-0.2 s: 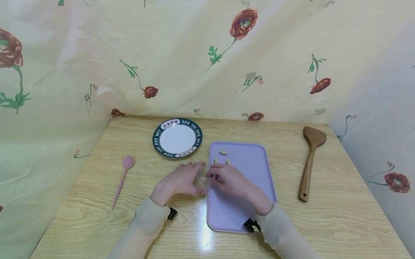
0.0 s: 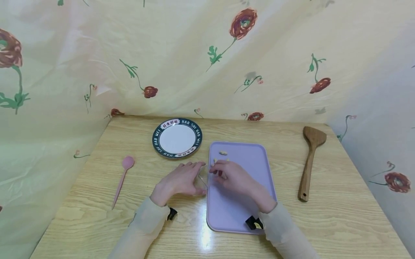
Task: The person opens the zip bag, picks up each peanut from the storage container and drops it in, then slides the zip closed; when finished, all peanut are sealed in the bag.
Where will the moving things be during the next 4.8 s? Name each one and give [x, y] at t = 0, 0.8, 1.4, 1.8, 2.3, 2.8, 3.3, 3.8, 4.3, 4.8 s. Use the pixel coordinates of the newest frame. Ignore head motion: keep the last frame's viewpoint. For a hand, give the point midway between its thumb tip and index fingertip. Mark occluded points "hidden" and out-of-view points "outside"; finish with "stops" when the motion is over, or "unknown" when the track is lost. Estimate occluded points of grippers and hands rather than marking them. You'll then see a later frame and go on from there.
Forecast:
peanut in shell: hidden [229, 178] [229, 179] [230, 179] [230, 174] [217, 171] [211, 175] hidden hidden hidden
right hand: [219, 176] [236, 177] [235, 181] [236, 181] [236, 177] [223, 172] [217, 177] [216, 178] [216, 178] [225, 170]

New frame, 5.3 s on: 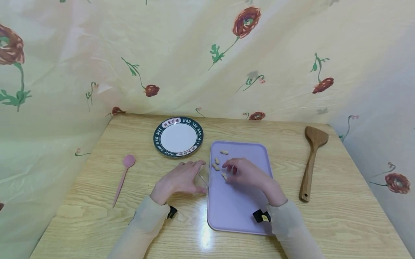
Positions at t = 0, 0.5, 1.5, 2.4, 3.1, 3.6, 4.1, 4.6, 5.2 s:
peanut in shell: [224, 176] [224, 176] [224, 174] [212, 175] hidden hidden hidden hidden hidden
right hand: [231, 175] [230, 179] [230, 175] [218, 177] [217, 179] [217, 178] [228, 168] [237, 161] [234, 165]

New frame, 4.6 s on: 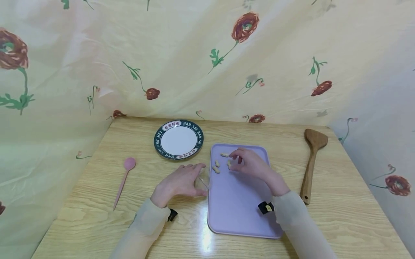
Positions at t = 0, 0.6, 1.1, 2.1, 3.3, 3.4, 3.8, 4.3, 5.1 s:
peanut in shell: [229, 165] [229, 166] [229, 165] [218, 170] hidden hidden hidden hidden hidden
right hand: [237, 164] [234, 167] [234, 167] [224, 171] [215, 180] [215, 181] [216, 180] [216, 180] [233, 155]

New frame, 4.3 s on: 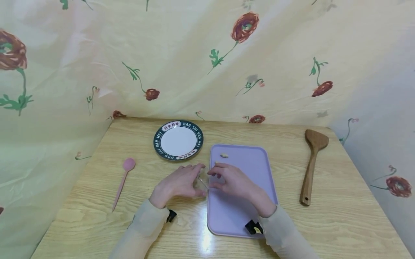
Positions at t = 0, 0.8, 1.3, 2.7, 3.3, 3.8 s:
peanut in shell: [224, 155] [224, 155] [224, 156] [225, 156] [224, 160] [215, 170]
right hand: [216, 181] [233, 156] [231, 156] [232, 157] [230, 161] [222, 171]

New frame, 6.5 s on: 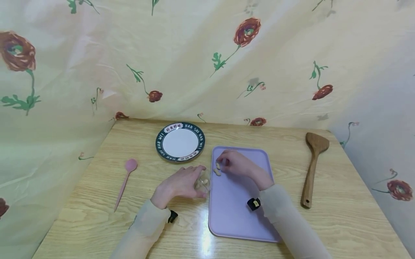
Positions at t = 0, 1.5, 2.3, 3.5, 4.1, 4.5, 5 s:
peanut in shell: [219, 165] [220, 165] [213, 178] hidden hidden hidden hidden
right hand: [226, 166] [227, 165] [220, 179] [217, 183] [221, 176] [226, 168] [223, 172]

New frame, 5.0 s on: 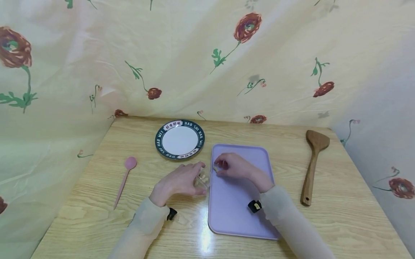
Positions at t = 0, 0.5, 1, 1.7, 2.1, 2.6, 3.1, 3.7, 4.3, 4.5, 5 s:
peanut in shell: [217, 170] [216, 169] [217, 166] [208, 175] [204, 181] hidden hidden hidden hidden hidden hidden
left hand: [212, 180] [212, 180] [212, 180] [212, 180] [212, 180] [213, 180] [213, 179] [214, 176] [215, 176] [214, 176] [211, 169]
right hand: [223, 170] [222, 170] [223, 168] [218, 176] [213, 182] [213, 183] [216, 177] [217, 188] [212, 188] [213, 187] [216, 179]

